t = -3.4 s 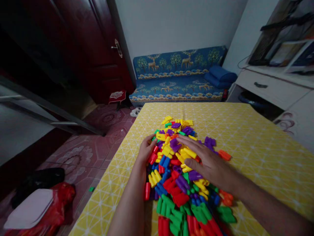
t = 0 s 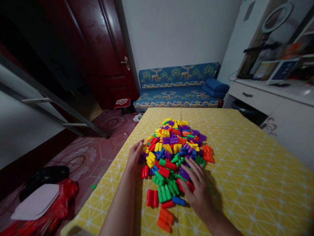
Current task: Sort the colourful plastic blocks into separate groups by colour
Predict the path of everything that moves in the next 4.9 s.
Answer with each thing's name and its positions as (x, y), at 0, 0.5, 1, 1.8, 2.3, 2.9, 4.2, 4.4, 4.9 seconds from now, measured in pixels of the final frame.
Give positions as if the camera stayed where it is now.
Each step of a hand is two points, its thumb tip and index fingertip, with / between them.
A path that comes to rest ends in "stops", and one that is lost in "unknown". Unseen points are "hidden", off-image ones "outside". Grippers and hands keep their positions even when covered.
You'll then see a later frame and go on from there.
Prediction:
pile of colourful plastic blocks: (172, 157) (174, 159) (175, 158) (171, 159) (169, 161) (161, 160) (159, 158) stops
left hand: (143, 142)/(145, 140) (148, 143)/(149, 142) (147, 142)/(149, 140) (149, 143)/(151, 139) (147, 141)/(151, 139) (141, 139)/(143, 136) stops
right hand: (182, 179)/(181, 165) (207, 169)/(203, 160) (212, 170)/(211, 162) (169, 123)/(174, 121) (192, 174)/(198, 156) (157, 150)/(163, 139) (166, 123)/(170, 121) (162, 138)/(161, 134) (174, 145)/(177, 138)

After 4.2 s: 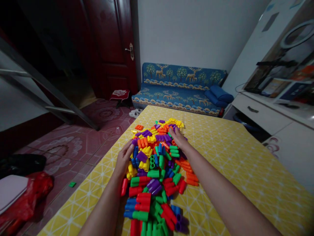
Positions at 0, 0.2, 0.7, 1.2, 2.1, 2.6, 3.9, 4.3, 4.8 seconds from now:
pile of colourful plastic blocks: (154, 170) (154, 172) (153, 173) (156, 172) (155, 169) (152, 171) (149, 163) (150, 162) (154, 172)
left hand: (134, 145)/(136, 140) (134, 145)/(135, 141) (133, 145)/(135, 141) (132, 144)/(135, 140) (132, 145)/(135, 141) (129, 142)/(133, 138) (183, 177)/(184, 163) (184, 178)/(183, 162) (160, 153)/(163, 144)
right hand: (169, 128)/(172, 126) (163, 151)/(161, 142) (176, 158)/(179, 149) (185, 137)/(183, 137) (171, 127)/(172, 125) (200, 169)/(194, 159) (211, 170)/(198, 164) stops

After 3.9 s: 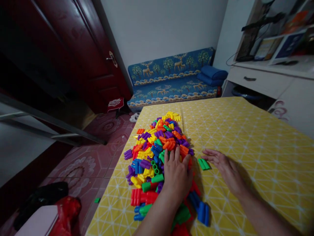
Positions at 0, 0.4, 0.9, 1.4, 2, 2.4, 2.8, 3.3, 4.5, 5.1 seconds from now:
pile of colourful plastic blocks: (158, 164) (159, 163) (164, 170) (165, 164) (171, 171) (171, 172) (171, 170) (169, 170) (171, 169) (166, 167)
purple block: hidden hidden hidden hidden hidden hidden (184, 133) (182, 132) (231, 148) (255, 142)
purple block: hidden hidden hidden hidden hidden hidden hidden hidden (220, 155) (228, 141)
left hand: (194, 168)/(191, 154) (195, 168)/(191, 153) (163, 153)/(164, 143) (145, 139)/(146, 135) unknown
right hand: (219, 154)/(206, 151) (219, 154)/(206, 152) (217, 153)/(205, 150) (214, 151)/(203, 148) (209, 151)/(200, 146) (199, 161)/(196, 146) (199, 158)/(195, 151) (177, 135)/(178, 127) (223, 148)/(221, 144) (239, 144)/(235, 144)

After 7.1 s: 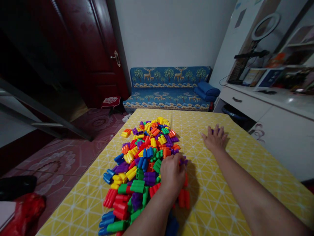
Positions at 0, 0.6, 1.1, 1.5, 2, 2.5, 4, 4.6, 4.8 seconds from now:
purple block: (207, 139) (213, 131) stops
purple block: (184, 161) (183, 156) (208, 138) (217, 136) stops
purple block: hidden hidden hidden hidden (185, 159) (225, 141) (228, 143) stops
orange block: hidden hidden hidden hidden hidden hidden (200, 157) (191, 130) (191, 130)
orange block: hidden hidden hidden hidden hidden hidden hidden (187, 175) (186, 164)
left hand: (182, 165)/(185, 161) (179, 159)/(181, 153) (181, 164)/(183, 156) (179, 158)/(183, 155) (180, 159)/(185, 152) (178, 162)/(178, 155) (189, 169)/(186, 161) (189, 180)/(191, 169) (184, 167)/(186, 161)
right hand: (204, 133)/(210, 127) (183, 159)/(183, 151) (204, 149)/(215, 141) (200, 151)/(199, 147) (184, 162)/(181, 153) (212, 150)/(220, 142) (194, 151)/(195, 155) (192, 133)/(195, 128) (190, 140)/(191, 136)

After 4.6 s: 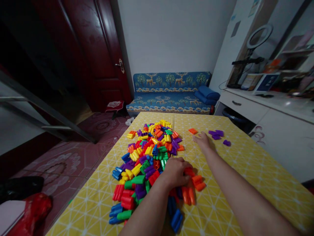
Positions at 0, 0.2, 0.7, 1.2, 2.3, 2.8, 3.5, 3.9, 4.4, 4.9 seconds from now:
purple block: (216, 137) (216, 137) (216, 137) (216, 137) (216, 137) (223, 138) stops
orange block: (189, 172) (188, 162) (186, 158) (194, 149) (195, 129) stops
purple block: hidden hidden hidden hidden (180, 161) (178, 159) (181, 156) (207, 153) (217, 143) (217, 143)
green block: hidden hidden hidden hidden hidden hidden (186, 182) (186, 182) (181, 175) (179, 175)
left hand: (190, 177)/(192, 168) (186, 165)/(188, 161) (184, 162)/(185, 156) (183, 166)/(183, 165) (180, 163)/(183, 159) (178, 160)/(181, 153) (178, 159)/(180, 152) (184, 164)/(182, 162) (177, 169)/(178, 164) (177, 161)/(179, 157)
right hand: (193, 135)/(196, 130) (191, 141)/(191, 138) (187, 159)/(184, 155) (201, 151)/(201, 151) (188, 142)/(191, 136) (202, 139)/(209, 136) (182, 159)/(181, 152) (208, 151)/(209, 151) (211, 152)/(214, 146) (183, 161)/(181, 155)

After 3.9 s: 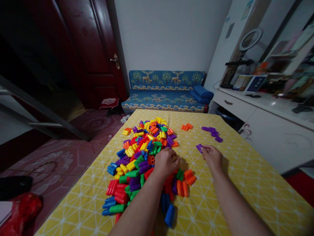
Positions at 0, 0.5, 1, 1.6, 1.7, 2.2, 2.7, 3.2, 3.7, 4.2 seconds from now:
purple block: (200, 148) (210, 139) stops
orange block: hidden (171, 161) (173, 155) (186, 153) (190, 151) (184, 132) stops
green block: (180, 175) (175, 169) (174, 169) (174, 169) (174, 169) (172, 166) (171, 164) (175, 155) (179, 154) (226, 156)
left hand: (179, 159)/(177, 157) (172, 164)/(173, 159) (171, 156)/(174, 153) (174, 157)/(175, 155) (178, 161)/(176, 158) (173, 163)/(176, 161) (173, 172)/(176, 162) (171, 155)/(174, 148) (172, 150)/(175, 148) (164, 152)/(165, 144)
right hand: (201, 147)/(202, 147) (204, 148)/(207, 142) (178, 157)/(176, 151) (186, 150)/(187, 149) (191, 148)/(192, 147) (188, 144)/(188, 139) (182, 150)/(180, 146) (175, 159)/(172, 149) (180, 156)/(176, 151) (221, 152)/(223, 148)

